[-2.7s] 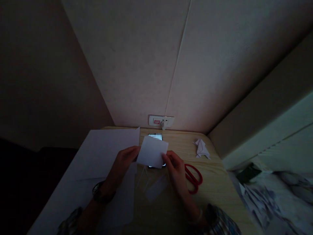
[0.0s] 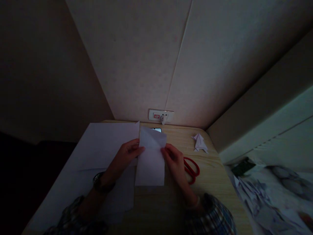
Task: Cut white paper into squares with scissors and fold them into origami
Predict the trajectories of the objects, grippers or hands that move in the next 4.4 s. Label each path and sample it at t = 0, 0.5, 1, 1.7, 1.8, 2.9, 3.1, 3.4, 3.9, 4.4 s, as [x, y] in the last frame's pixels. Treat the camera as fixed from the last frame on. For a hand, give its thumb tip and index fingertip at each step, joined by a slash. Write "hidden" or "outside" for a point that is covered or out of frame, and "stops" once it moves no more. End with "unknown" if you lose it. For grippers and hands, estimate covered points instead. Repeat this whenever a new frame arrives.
small creased white paper: [151, 159] [150, 162] [152, 159] [145, 157] [144, 158] [157, 148] [155, 150] [152, 159] [156, 163] [147, 172]
left hand: [148, 148]/[149, 146] [145, 147]/[147, 149] [150, 154]/[151, 141] [147, 147]/[146, 136] [148, 148]/[146, 135] [148, 146]/[149, 141] [144, 141]/[148, 139] [150, 150]/[149, 151] [154, 152]/[152, 155] [153, 152]/[150, 158]
right hand: [162, 150]/[157, 146] [164, 150]/[158, 150] [166, 150]/[159, 148] [158, 158]/[149, 150] [159, 160]/[147, 151] [167, 150]/[160, 147] [167, 150]/[160, 154] [165, 150]/[161, 150] [167, 149]/[170, 137] [161, 157]/[152, 142]

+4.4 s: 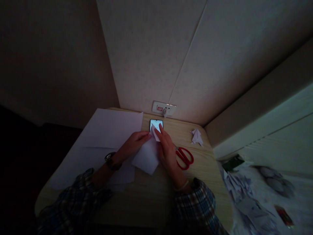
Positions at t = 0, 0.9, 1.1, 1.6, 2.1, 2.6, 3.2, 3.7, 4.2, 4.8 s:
small creased white paper: [148, 153] [152, 153] [151, 155] [154, 153] [155, 155] [157, 153] [155, 150] [154, 151] [155, 159] [155, 162]
left hand: [155, 137]/[151, 142] [153, 139]/[153, 139] [155, 141]/[154, 138] [154, 144]/[154, 139] [154, 138]/[152, 141] [154, 139]/[151, 139] [153, 138]/[149, 140] [153, 138]/[148, 141] [155, 145]/[150, 147] [157, 150]/[152, 152]
right hand: [160, 143]/[154, 128] [158, 139]/[158, 135] [156, 141]/[157, 142] [157, 141]/[161, 144] [157, 140]/[161, 143] [159, 139]/[161, 144] [158, 140]/[160, 144] [160, 138]/[163, 142] [160, 139]/[163, 144] [162, 136]/[165, 143]

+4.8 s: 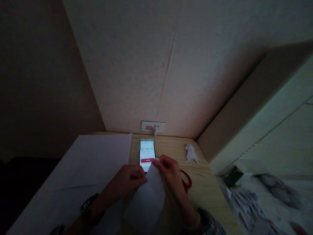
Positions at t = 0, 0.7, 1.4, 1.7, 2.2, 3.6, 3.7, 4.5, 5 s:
small creased white paper: [147, 197] [146, 188] [144, 178] [147, 174] [147, 172] [145, 187] [146, 188] [141, 194] [141, 181]
left hand: [148, 180]/[142, 183] [151, 182]/[151, 183] [146, 168]/[145, 171] [142, 162]/[139, 172] [142, 163]/[139, 169] [143, 173]/[145, 176] [142, 173]/[145, 176] [145, 172]/[145, 178] [140, 168]/[140, 173]
right hand: [153, 161]/[157, 168] [148, 177]/[150, 169] [151, 163]/[153, 170] [154, 161]/[161, 170] [155, 160]/[161, 169] [155, 161]/[158, 165] [156, 160]/[159, 164] [148, 169]/[146, 169] [175, 152]/[171, 153]

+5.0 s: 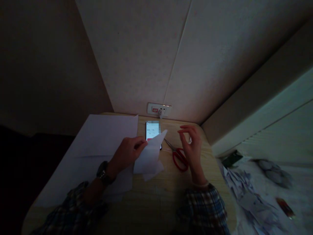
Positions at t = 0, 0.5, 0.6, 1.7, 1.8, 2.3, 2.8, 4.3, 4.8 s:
small creased white paper: [148, 155] [150, 150] [150, 150] [140, 134] [140, 135] [140, 143] [143, 145] [145, 148] [145, 148]
red-handled scissors: [178, 156] [178, 155] [177, 156] hidden hidden [163, 150] [160, 155] [162, 153] [162, 153]
left hand: [147, 144]/[147, 149] [144, 136]/[143, 129] [144, 137]/[144, 129] [139, 135]/[142, 128] [139, 136]/[142, 128] [138, 137]/[141, 130] [142, 138]/[144, 130] [145, 139]/[147, 131] [146, 140]/[149, 132]
right hand: [180, 133]/[176, 134] [183, 156]/[184, 156] [183, 157]/[184, 156] unknown

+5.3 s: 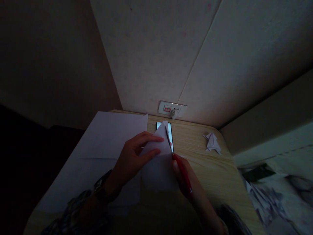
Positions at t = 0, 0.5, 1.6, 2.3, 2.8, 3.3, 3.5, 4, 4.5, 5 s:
small creased white paper: [159, 161] [159, 163] [162, 167] [162, 168] [160, 163] [161, 158] [161, 151] [156, 145] [161, 147] [163, 143]
red-handled scissors: [177, 162] [179, 163] [181, 161] [181, 162] [193, 150] [187, 146] [187, 145] [201, 149] stops
left hand: [160, 150]/[164, 141] [162, 153]/[166, 144] [166, 161]/[171, 151] [167, 160]/[172, 151] [163, 154]/[166, 144] [160, 147]/[161, 135] [157, 143]/[158, 131] [152, 138]/[153, 126] [152, 140]/[154, 126] [153, 144]/[156, 125]
right hand: [169, 158]/[169, 172] [170, 159]/[167, 171] [174, 155]/[172, 167] [174, 156]/[171, 168] [185, 144]/[187, 151] [190, 150]/[189, 146] [189, 150]/[190, 145] [176, 155]/[163, 143] [171, 159]/[161, 155] [178, 159]/[167, 156]

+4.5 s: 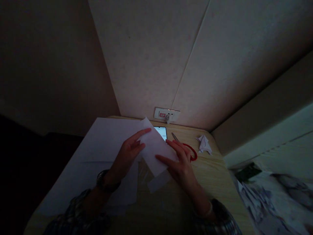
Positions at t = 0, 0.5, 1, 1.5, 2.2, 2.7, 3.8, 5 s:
small creased white paper: [156, 149] [158, 145] [159, 144] [161, 143] [161, 143] [162, 146] stops
left hand: [148, 143]/[150, 130] [148, 146]/[151, 130] [152, 149]/[158, 134] [160, 157]/[159, 134] [155, 152]/[157, 134] [156, 154]/[161, 138] [158, 155]/[162, 141] [158, 156]/[161, 137]
right hand: [165, 160]/[156, 156] [170, 158]/[161, 156] [169, 151]/[167, 154] [173, 149]/[171, 152] [172, 149]/[173, 149] [171, 149]/[172, 151] [167, 151]/[174, 146] [172, 149]/[176, 154]

